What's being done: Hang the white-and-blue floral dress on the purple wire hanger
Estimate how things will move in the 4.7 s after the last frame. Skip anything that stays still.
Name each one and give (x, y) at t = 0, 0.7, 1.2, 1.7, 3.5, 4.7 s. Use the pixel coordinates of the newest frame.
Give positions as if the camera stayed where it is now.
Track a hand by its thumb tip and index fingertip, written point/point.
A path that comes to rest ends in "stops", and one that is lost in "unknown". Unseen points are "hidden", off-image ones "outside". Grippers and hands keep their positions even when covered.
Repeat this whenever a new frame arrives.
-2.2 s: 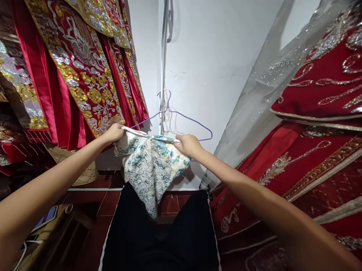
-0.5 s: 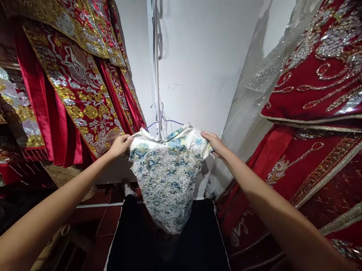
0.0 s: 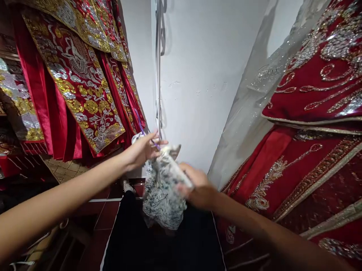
white-and-blue floral dress: (163, 188) (155, 180) (166, 165) (161, 161) (159, 155) (162, 165)
purple wire hanger: (152, 141) (138, 133) (156, 123) (152, 120) (155, 127) (155, 127)
left hand: (160, 134)/(163, 139) (132, 130)/(133, 130) (151, 124)/(151, 123) (145, 121)/(145, 121) (164, 159)/(157, 150) (159, 139)/(154, 128)
right hand: (181, 186)/(173, 171) (181, 120)/(181, 127) (196, 121)/(197, 123) (192, 112)/(193, 114) unknown

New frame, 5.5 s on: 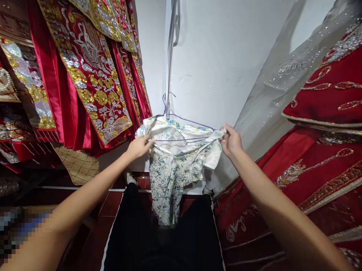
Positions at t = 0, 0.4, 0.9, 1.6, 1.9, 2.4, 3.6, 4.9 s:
white-and-blue floral dress: (173, 160) (167, 179) (161, 177) (165, 181) (164, 171) (166, 163) (165, 163) (166, 157)
purple wire hanger: (170, 123) (170, 123) (170, 123) (170, 123) (170, 123) (170, 121) (168, 113) (176, 106)
left hand: (154, 143)/(151, 142) (142, 146)/(143, 149) (175, 181)/(184, 169) (166, 160)/(161, 164) (135, 154)/(130, 155) (140, 130)/(145, 128) (140, 120)/(133, 128) (145, 143)/(148, 142)
right hand: (222, 123)/(222, 132) (190, 156)/(193, 158) (162, 148)/(159, 158) (176, 137)/(172, 138) (188, 144)/(185, 145) (199, 142)/(207, 120) (205, 126)/(193, 128) (190, 131)/(195, 113)

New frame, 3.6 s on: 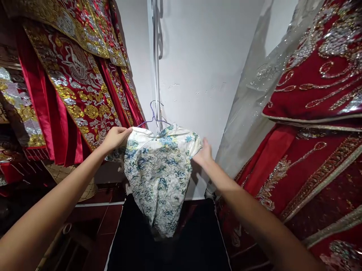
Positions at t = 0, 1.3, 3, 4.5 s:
white-and-blue floral dress: (159, 172) (160, 165) (163, 164) (162, 189)
purple wire hanger: (156, 123) (163, 116) (152, 134) (152, 134)
left hand: (132, 130)/(126, 139) (139, 153)/(142, 152) (164, 194)/(166, 196) (146, 175)/(149, 173)
right hand: (194, 131)/(185, 134) (182, 137)/(185, 120) (166, 170)/(165, 174) (169, 183)/(168, 192)

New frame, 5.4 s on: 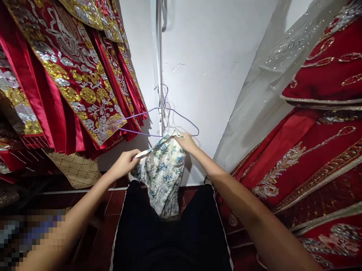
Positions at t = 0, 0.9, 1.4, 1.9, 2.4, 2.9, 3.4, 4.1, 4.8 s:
white-and-blue floral dress: (162, 172) (157, 160) (173, 159) (169, 160) (171, 154) (175, 155) (152, 201) (163, 151) (170, 154)
purple wire hanger: (161, 117) (166, 116) (163, 107) (166, 108) (167, 100) (188, 93) (163, 130) (158, 91) (160, 112)
left hand: (139, 159)/(141, 162) (133, 119)/(138, 114) (135, 115)/(134, 118) (134, 121)/(132, 127) (139, 112)/(140, 111) (138, 118)/(138, 112) (159, 144)/(161, 146) (152, 149)/(154, 137) (173, 166)/(174, 168)
right hand: (174, 136)/(176, 141) (179, 138)/(185, 145) (202, 119)/(200, 122) (192, 131)/(198, 132) (204, 109)/(203, 115) (218, 113)/(215, 120) (176, 173)/(171, 162) (195, 100)/(194, 108) (181, 113)/(178, 116)

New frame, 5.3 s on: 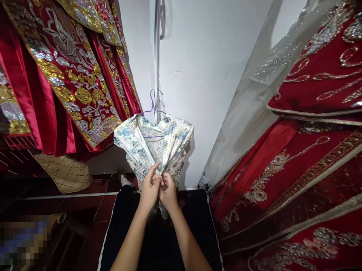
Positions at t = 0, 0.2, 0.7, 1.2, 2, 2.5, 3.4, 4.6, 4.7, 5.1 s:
white-and-blue floral dress: (156, 152) (153, 151) (160, 158) (160, 157) (163, 166) (145, 186) (158, 176) (164, 165) (164, 164) (158, 162)
left hand: (162, 177)/(161, 164) (158, 159)/(152, 151) (157, 122)/(150, 114) (156, 132)/(153, 124) (140, 119)/(139, 122) (130, 153)/(133, 149) (136, 165)/(133, 168) (127, 127)/(128, 124) (127, 126)/(128, 124) (125, 123)/(126, 124)
right hand: (161, 180)/(160, 179) (160, 176)/(161, 180) (165, 159)/(164, 156) (161, 124)/(159, 126) (199, 150)/(201, 147) (160, 157)/(157, 163) (171, 138)/(167, 137) (191, 129)/(189, 125) (191, 128)/(189, 125) (186, 129)/(187, 132)

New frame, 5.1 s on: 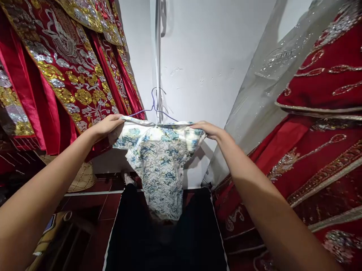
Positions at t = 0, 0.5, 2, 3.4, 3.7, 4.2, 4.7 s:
white-and-blue floral dress: (161, 162) (161, 161) (153, 167) (161, 161) (162, 162) (165, 159) (166, 159)
purple wire hanger: (154, 115) (157, 115) (132, 145) (163, 120) stops
right hand: (189, 128)/(190, 132) (186, 130)/(185, 134) (170, 148)/(168, 128) (170, 166)/(171, 174) (169, 170)/(172, 179) (161, 183)/(160, 190) (174, 123)/(173, 130)

